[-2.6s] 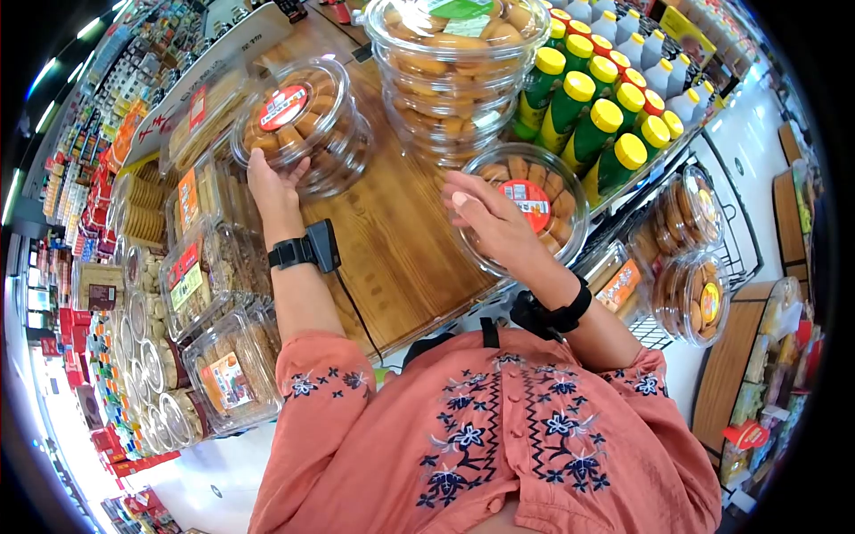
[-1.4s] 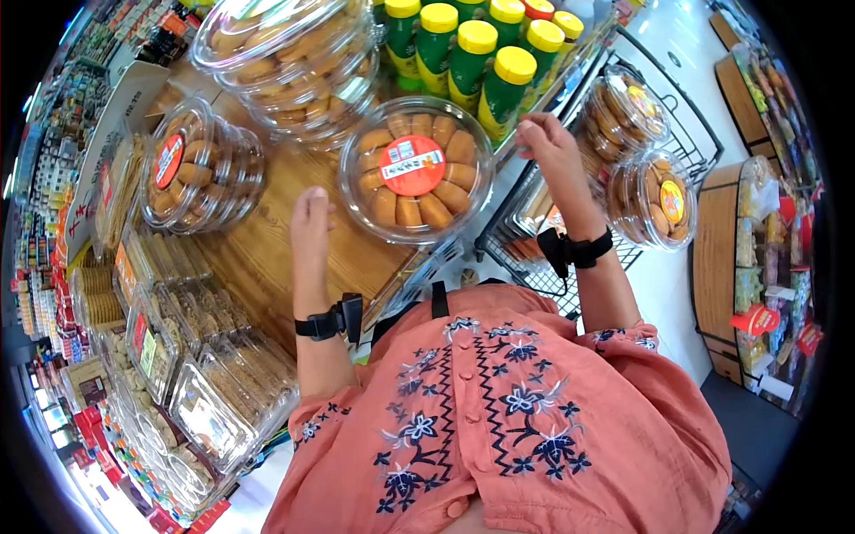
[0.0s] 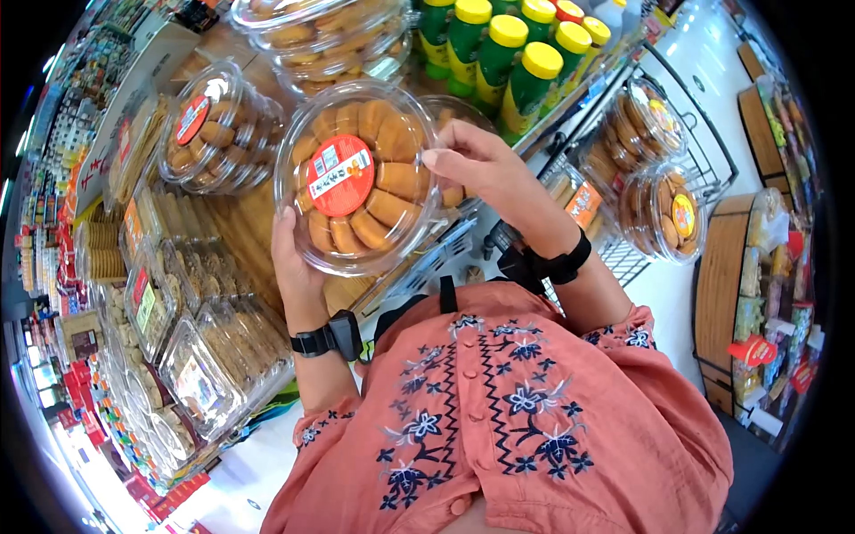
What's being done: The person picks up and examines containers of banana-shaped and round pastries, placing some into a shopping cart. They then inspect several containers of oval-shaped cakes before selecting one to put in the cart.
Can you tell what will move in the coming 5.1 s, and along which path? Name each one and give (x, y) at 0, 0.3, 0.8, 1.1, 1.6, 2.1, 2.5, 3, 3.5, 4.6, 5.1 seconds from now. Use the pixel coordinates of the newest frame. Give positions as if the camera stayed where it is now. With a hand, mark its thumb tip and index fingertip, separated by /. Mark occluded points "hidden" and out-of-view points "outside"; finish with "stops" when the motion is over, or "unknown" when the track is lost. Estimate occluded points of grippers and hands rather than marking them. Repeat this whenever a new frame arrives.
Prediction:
round clear pastry container with red label: (357, 178) (328, 194) (311, 197) (287, 189) (264, 179) (239, 178) (146, 148) (162, 128) (170, 122) (178, 96) (189, 67)
stack of round red-label pastry containers: (220, 129) (220, 129) (220, 129) (220, 129) (220, 129) (220, 129) (220, 129) (220, 129) (235, 157) (242, 143) (243, 113)
left hand: (289, 209)/(300, 188) (266, 235)/(261, 212) (251, 239)/(247, 213) (239, 232)/(246, 201) (239, 232)/(253, 208) (225, 238)/(239, 209) (131, 208)/(136, 183) (138, 164)/(142, 156) (154, 165)/(161, 166) (205, 161)/(228, 151) (211, 130)/(236, 119)
right hand: (431, 156)/(443, 165) (417, 168)/(425, 174) (404, 158)/(406, 168) (365, 118)/(361, 136) (308, 112)/(291, 118) (298, 112)/(283, 106) (220, 87)/(222, 78) (228, 93)/(239, 90) (224, 90)/(231, 89) (209, 89)/(218, 50) (211, 65)/(223, 34)

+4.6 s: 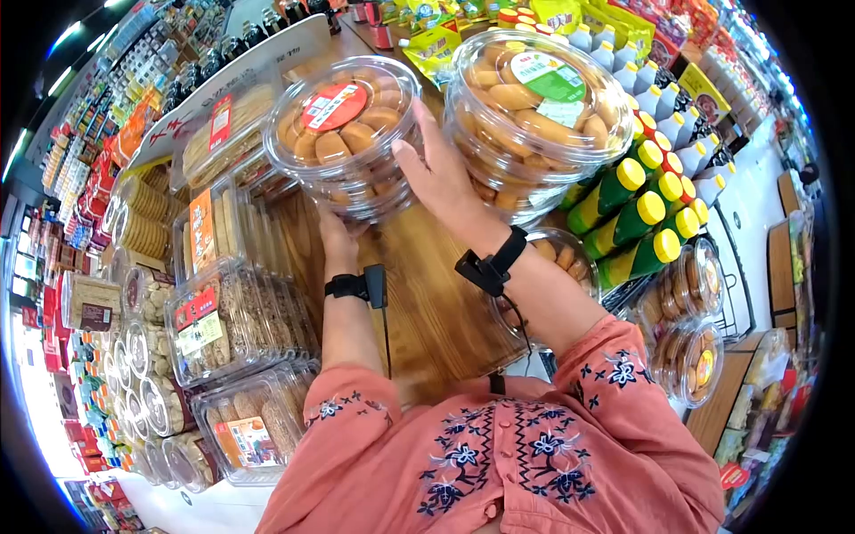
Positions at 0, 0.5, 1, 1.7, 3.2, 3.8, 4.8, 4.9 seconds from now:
round clear pastry container with red label: (342, 120) (361, 91) (367, 82) (371, 94) stops
round clear pastry container with red label: (550, 271) (550, 271) (550, 271) (555, 292) (594, 353) (579, 352) (505, 330) (490, 311)
stack of round red-label pastry containers: (361, 194) (372, 162) (369, 150) (377, 146) stops
left hand: (316, 195)/(338, 193) (331, 163)/(356, 161) (337, 165)/(359, 154) (494, 270)/(490, 273) (507, 346)/(512, 325) (493, 356)/(498, 333) (431, 362)/(449, 333) (421, 353)/(429, 321)
right hand: (401, 145)/(420, 102) (402, 112)/(420, 80) (405, 150)/(424, 107) (611, 316)/(601, 313) (621, 342)/(616, 342) (608, 337)/(603, 334) (591, 345)/(573, 303) (583, 332)/(563, 287)

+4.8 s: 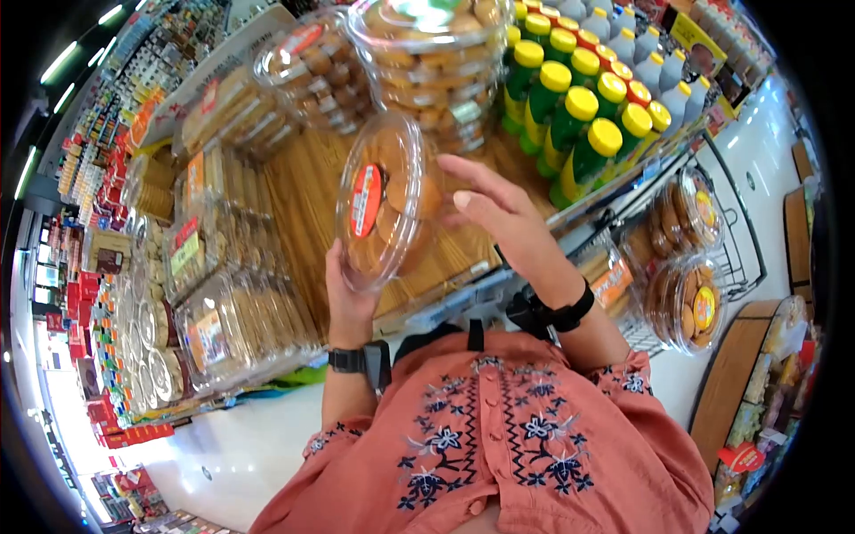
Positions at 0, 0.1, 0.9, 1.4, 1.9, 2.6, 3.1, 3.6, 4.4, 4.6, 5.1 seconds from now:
round clear pastry container with red label: (389, 202) (371, 183) (289, 20) (295, 24) stops
left hand: (338, 244)/(359, 222) (329, 237)/(343, 213) (253, 39)/(269, 37) (247, 43)/(262, 54) (260, 59)/(269, 69) (278, 71)/(289, 75) (252, 88)/(267, 90) (284, 90)/(297, 94) (597, 261)/(589, 275) (665, 270)/(655, 275) (689, 273)/(682, 274)
right hand: (461, 198)/(443, 165) (441, 180)/(426, 148) (451, 170)/(442, 153) (463, 180)/(454, 166) (464, 191)/(455, 181) (471, 203)/(464, 193) (462, 203)/(455, 193) (462, 205)/(459, 199) (708, 351)/(704, 346) (713, 362)/(709, 358) (713, 345)/(708, 348)

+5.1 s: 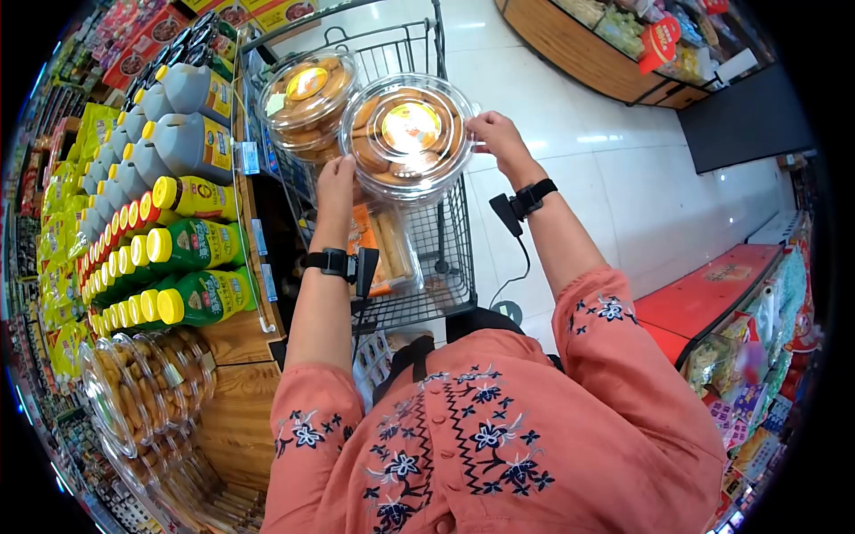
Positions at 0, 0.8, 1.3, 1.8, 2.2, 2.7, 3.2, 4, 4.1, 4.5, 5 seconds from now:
clear oval-cake container with yellow label: (407, 135) (359, 179) (281, 318) (239, 397) (229, 425) (224, 443) (225, 450) (230, 449) (233, 450) (248, 438) (221, 432)
clear oval-cake container with yellow label and white sticker: (407, 191) (372, 161) (390, 172) stops
left hand: (350, 156)/(356, 157) (299, 246)/(298, 238) (255, 395)/(257, 392) (240, 464)/(242, 460) (245, 485)/(239, 473) (257, 497)/(247, 485) (259, 504)/(249, 490) (250, 504)/(249, 494) (244, 502)/(246, 494) (214, 479)/(221, 472) (229, 487)/(223, 469)
right hand: (466, 119)/(470, 125) (434, 154)/(433, 149) (319, 287)/(321, 274) (240, 378)/(237, 368) (208, 406)/(207, 398) (179, 428)/(180, 421) (181, 437)/(181, 430) (196, 432)/(195, 419) (194, 428)/(198, 418) (228, 434)/(234, 421) (228, 446)/(221, 429)

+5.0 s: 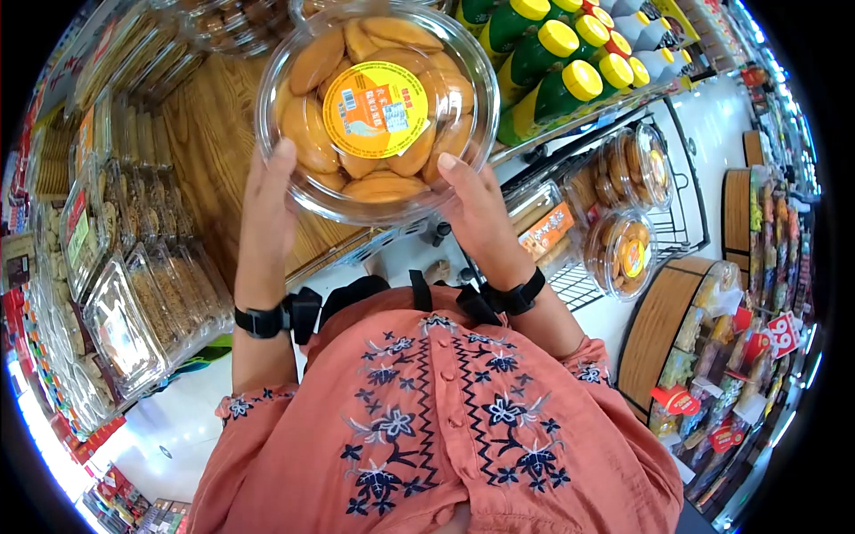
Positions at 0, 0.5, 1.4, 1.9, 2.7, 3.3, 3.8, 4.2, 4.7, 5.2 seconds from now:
clear oval-cake container with yellow label: (377, 112) (358, 117) (341, 143) (335, 147) (334, 144) (316, 156) (277, 128) (249, 120) (233, 116) (232, 111)
left hand: (284, 141)/(294, 119) (260, 149)/(278, 129) (217, 181)/(240, 145) (198, 191)/(225, 157) (198, 183)/(225, 150) (238, 194)/(257, 180) (231, 186)/(243, 178) (216, 170)/(229, 165) (211, 161)/(218, 158) (350, 184)/(360, 189)
right hand: (449, 157)/(429, 128) (431, 160)/(407, 141) (439, 157)/(419, 132) (432, 168)/(418, 133) (427, 161)/(417, 126) (378, 149)/(369, 152) (311, 120)/(311, 124) (278, 110)/(278, 112) (266, 119)/(267, 120) (435, 146)/(418, 149)

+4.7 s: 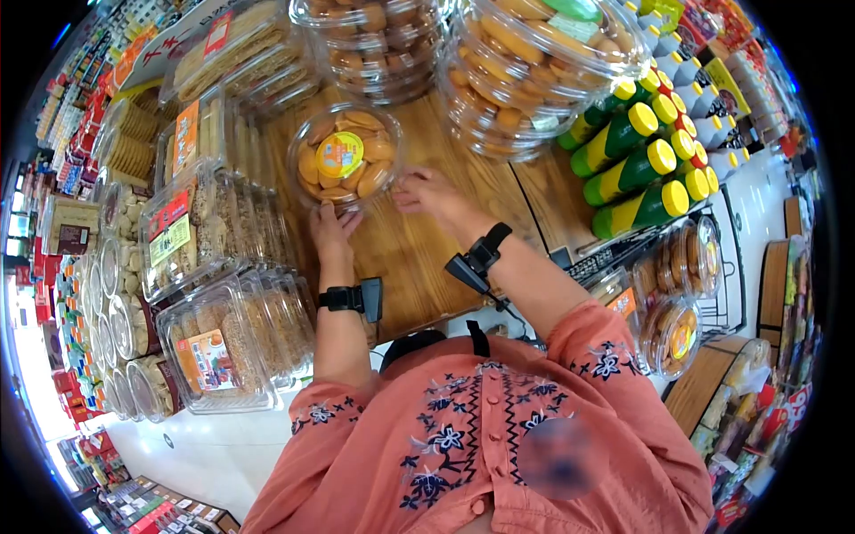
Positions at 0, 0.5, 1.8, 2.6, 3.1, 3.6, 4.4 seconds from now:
clear oval-cake container with yellow label and white sticker: (672, 335) (672, 335) (669, 329) (667, 323) (627, 292) (584, 259) (521, 239)
left hand: (327, 199)/(330, 196) (476, 258)/(477, 262) (659, 312)/(648, 309) (671, 300)/(670, 302) (609, 288)/(610, 274) (536, 279)/(544, 261) (461, 268)/(476, 247)
right hand: (400, 177)/(395, 176) (558, 242)/(541, 240) (669, 364)/(663, 361) (672, 375)/(671, 361) (653, 346)/(646, 333) (644, 305)/(637, 295) (605, 263)/(593, 258)

